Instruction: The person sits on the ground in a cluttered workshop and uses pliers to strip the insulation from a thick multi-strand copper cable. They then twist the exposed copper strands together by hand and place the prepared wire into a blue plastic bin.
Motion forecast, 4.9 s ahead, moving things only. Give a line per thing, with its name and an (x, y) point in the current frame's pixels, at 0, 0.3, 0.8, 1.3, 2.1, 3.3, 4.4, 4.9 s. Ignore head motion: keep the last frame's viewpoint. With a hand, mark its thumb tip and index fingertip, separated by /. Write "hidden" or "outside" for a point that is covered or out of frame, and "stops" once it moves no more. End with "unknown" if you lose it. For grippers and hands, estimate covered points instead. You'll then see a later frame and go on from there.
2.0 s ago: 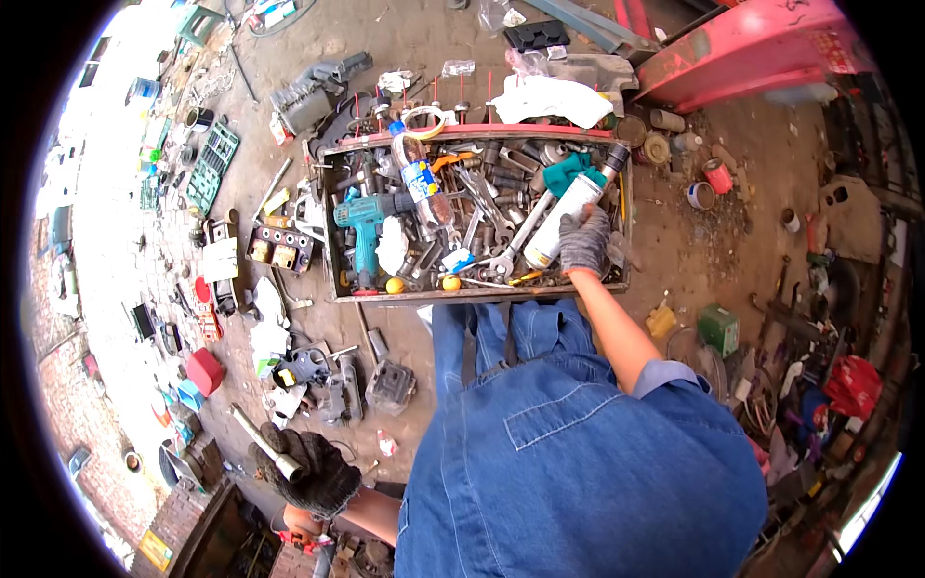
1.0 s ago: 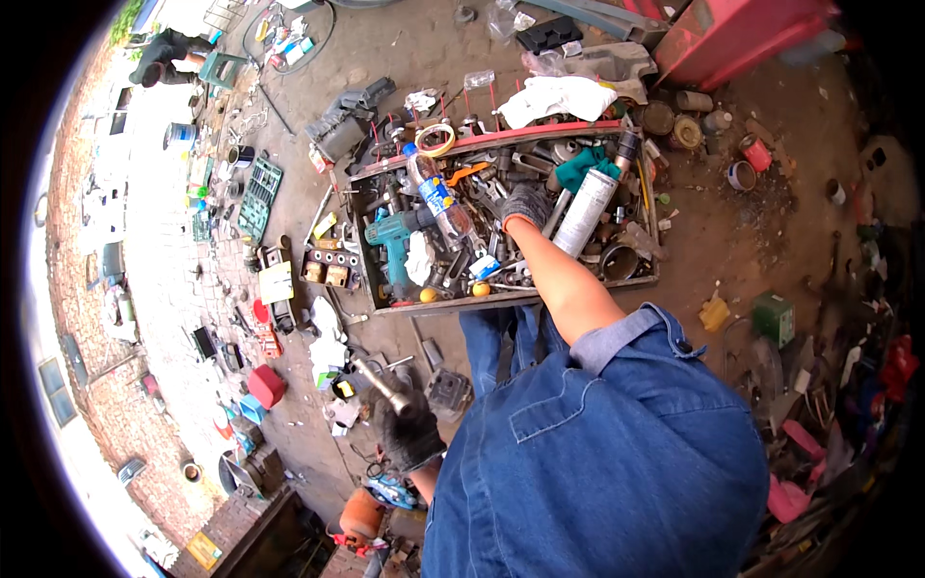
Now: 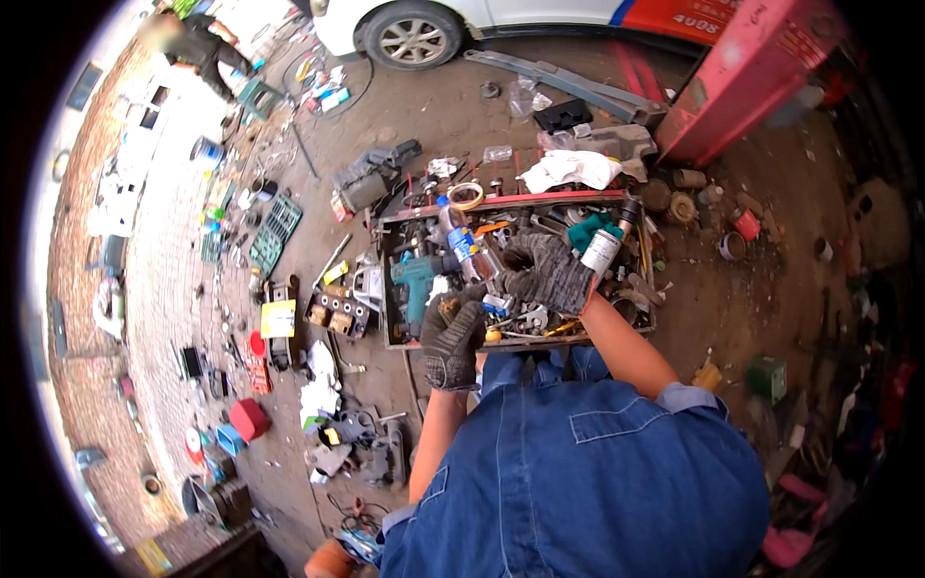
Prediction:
small copper-wound motor armature: (449, 308) (430, 317) (401, 355) (379, 386) (331, 501) (247, 465) (194, 466) (199, 466)
long silver socket: (458, 326) (460, 306) (434, 334) (377, 347) (229, 318) (149, 270) (155, 261) hidden
left hand: (473, 304)/(472, 294) (453, 314)/(445, 301) (420, 330)/(421, 316) (363, 368)/(369, 364) (319, 500)/(318, 498) (243, 467)/(243, 465) (191, 463)/(191, 461) (197, 465)/(197, 465)
right hand: (501, 281)/(504, 271) (475, 330)/(483, 298) (442, 367)/(455, 335) (392, 371)/(402, 365) (233, 318)/(239, 324) (149, 270)/(153, 272) (152, 260)/(158, 262) (166, 253)/(174, 253)

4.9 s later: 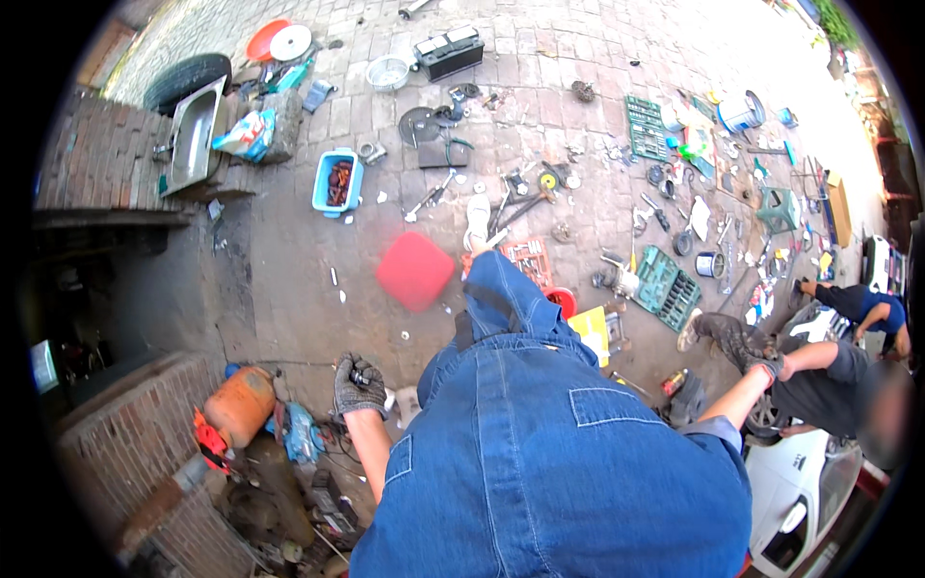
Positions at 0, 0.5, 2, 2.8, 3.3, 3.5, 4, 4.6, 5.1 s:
small copper-wound motor armature: (358, 379) hidden (397, 238) (388, 132) (387, 152) (397, 152) (374, 215) (408, 232) (437, 247)
left hand: (345, 352)/(346, 353) (381, 262)/(381, 267) (403, 241)/(395, 249) (392, 138)/(388, 131) (396, 158)/(389, 151) (404, 163)/(410, 154) (381, 225)/(388, 211) (414, 243)/(417, 236) (442, 258)/(445, 254)
right hand: (761, 316)/(750, 312) (554, 216)/(565, 229) (506, 214)/(504, 224) (413, 84)/(416, 85) (405, 76)/(411, 70) (428, 129)/(434, 121) (457, 230)/(457, 230) (436, 248)/(438, 247) (446, 256)/(449, 256)

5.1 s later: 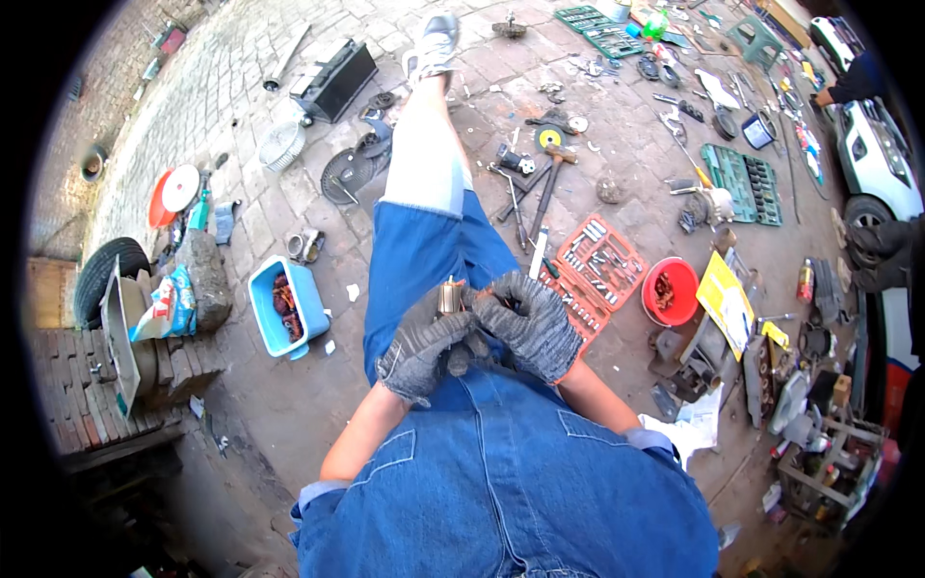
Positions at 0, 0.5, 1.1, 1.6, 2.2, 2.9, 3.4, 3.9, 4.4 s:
green-handled long-nose pliers: (389, 151) (389, 151) (389, 151) (389, 151) (389, 151) (398, 174) (408, 242) (434, 269) (411, 287)
small copper-wound motor armature: (451, 298) (414, 297) (413, 291) (384, 213) hidden hidden hidden (340, 239) (330, 253)
left hand: (474, 313)/(476, 303) (441, 321)/(437, 281) (427, 302)/(425, 279) (402, 208)/(399, 208) (392, 176)/(386, 178) (361, 163)/(365, 151) (388, 222)/(398, 207) (339, 243)/(365, 227) (342, 253)/(331, 235)
right hand: (481, 306)/(487, 302) (438, 310)/(459, 272) (428, 295)/(445, 283) (455, 220)/(461, 225) (543, 197)/(543, 206) (461, 168)/(446, 181) (391, 272)/(387, 290) (419, 321)/(433, 305) (405, 324)/(412, 307)

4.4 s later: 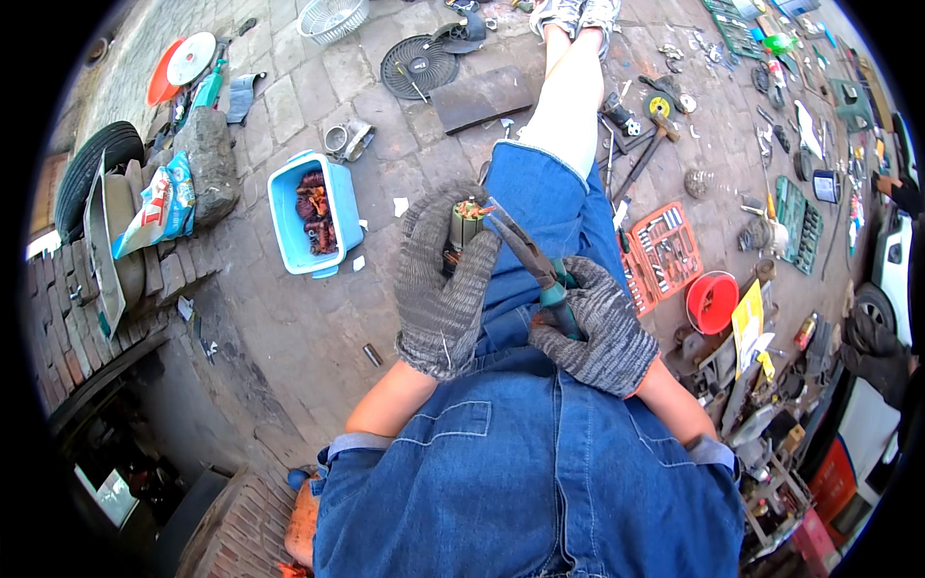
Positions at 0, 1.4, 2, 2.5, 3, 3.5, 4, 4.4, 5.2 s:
green-handled long-nose pliers: (546, 280) (544, 310) (555, 299) (555, 286) (552, 287) (545, 279) (568, 255) (586, 235) (566, 285)
small copper-wound motor armature: (465, 225) (482, 220) (509, 212) (511, 201) (499, 203) (502, 200) (542, 205) (561, 211) (538, 214)
left hand: (488, 233)/(468, 195) (444, 201)/(506, 186) (474, 187)/(519, 177) (509, 196)/(523, 179) (508, 199)/(516, 180) (480, 182)/(513, 174) (529, 175)/(560, 177) (549, 181)/(581, 185) (539, 189)/(556, 193)
right hand: (543, 335)/(549, 310) (541, 376)/(534, 374) (547, 364)/(538, 356) (543, 345)/(549, 315) (545, 343)/(567, 327) (532, 336)/(550, 323) (554, 288)/(557, 268) (582, 264)/(582, 247) (557, 339)/(553, 333)

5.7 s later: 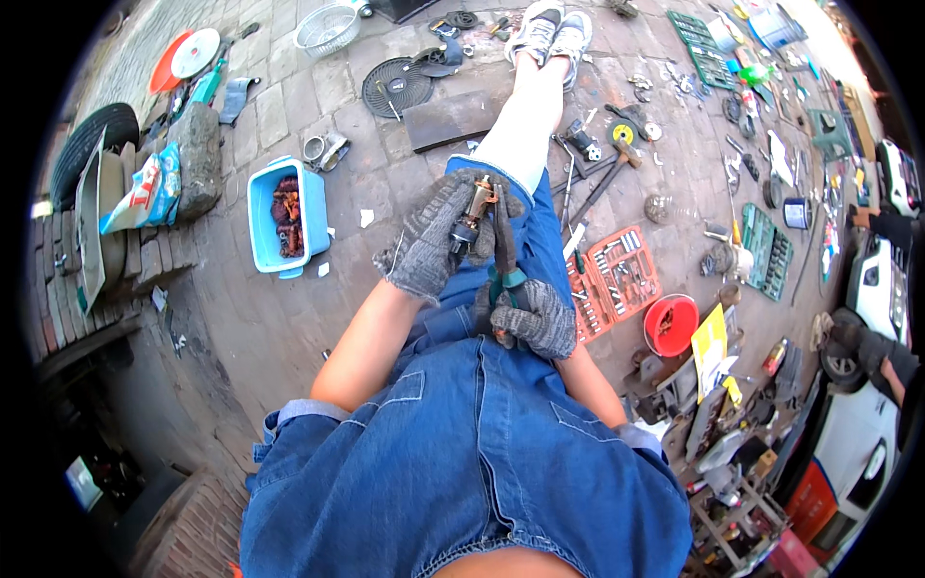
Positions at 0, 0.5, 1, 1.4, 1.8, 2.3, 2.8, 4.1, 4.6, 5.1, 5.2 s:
green-handled long-nose pliers: (506, 269) (497, 259) (491, 253) (475, 235) (473, 244) (473, 259) (464, 276) (453, 277) (453, 274) (482, 264) (470, 265)
small copper-wound motor armature: (476, 208) (468, 196) (451, 188) (419, 179) (434, 184) (441, 186) (418, 178) (417, 200) stops
left hand: (464, 179)/(493, 179) (455, 170)/(478, 175) (474, 186)/(468, 172) (447, 176)/(441, 164) (469, 198)/(450, 165) (441, 185)/(458, 164) (432, 171)/(438, 169) (412, 183)/(436, 178) (422, 198)/(442, 191) (416, 190)/(441, 185) (406, 183)/(434, 180)
right hand: (491, 320)/(490, 311) (483, 305)/(500, 285) (484, 293)/(499, 283) (484, 277)/(529, 226) (471, 283)/(486, 232) (463, 313)/(465, 255) (462, 334)/(458, 272) (463, 329)/(463, 265) (458, 328)/(461, 268) (471, 311)/(474, 267) (466, 321)/(462, 274)

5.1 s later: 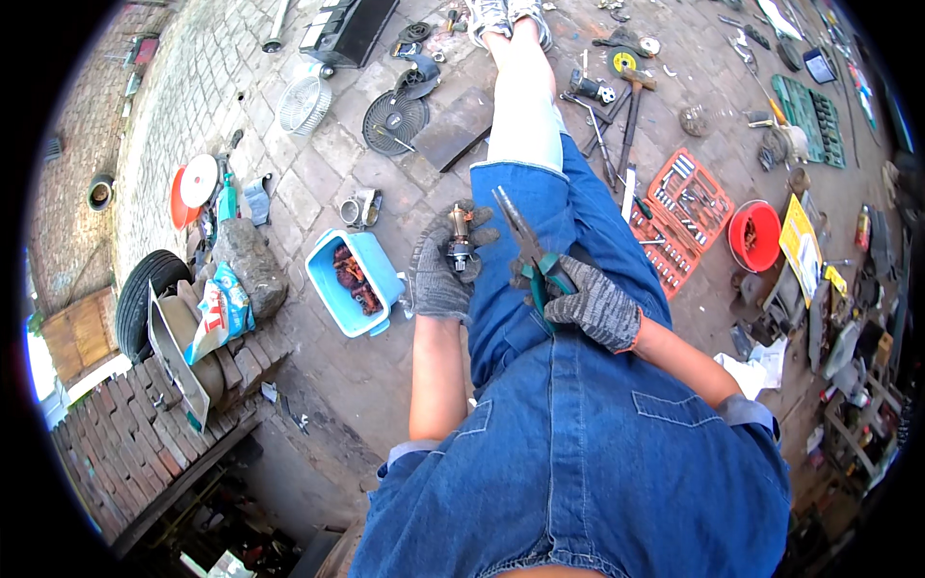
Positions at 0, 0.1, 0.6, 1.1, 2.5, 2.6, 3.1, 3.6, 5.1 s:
green-handled long-nose pliers: (538, 262) (526, 268) (515, 288) (526, 270) (509, 277) (508, 276) (511, 283) (515, 283) (472, 167)
left hand: (445, 221)/(467, 204) (434, 219)/(459, 202) (429, 208)/(465, 198) (435, 216)/(459, 204) (445, 230)/(453, 216) (450, 233)/(456, 219) (465, 241)/(465, 230) (443, 232)/(461, 228) (417, 109)/(440, 109)
right hand: (544, 312)/(532, 268) (542, 324)/(523, 279) (533, 337)/(511, 297) (536, 317)/(511, 282) (534, 312)/(525, 258) (532, 307)/(524, 254) (516, 319)/(520, 277) (510, 309)/(523, 286) (473, 186)/(484, 180)

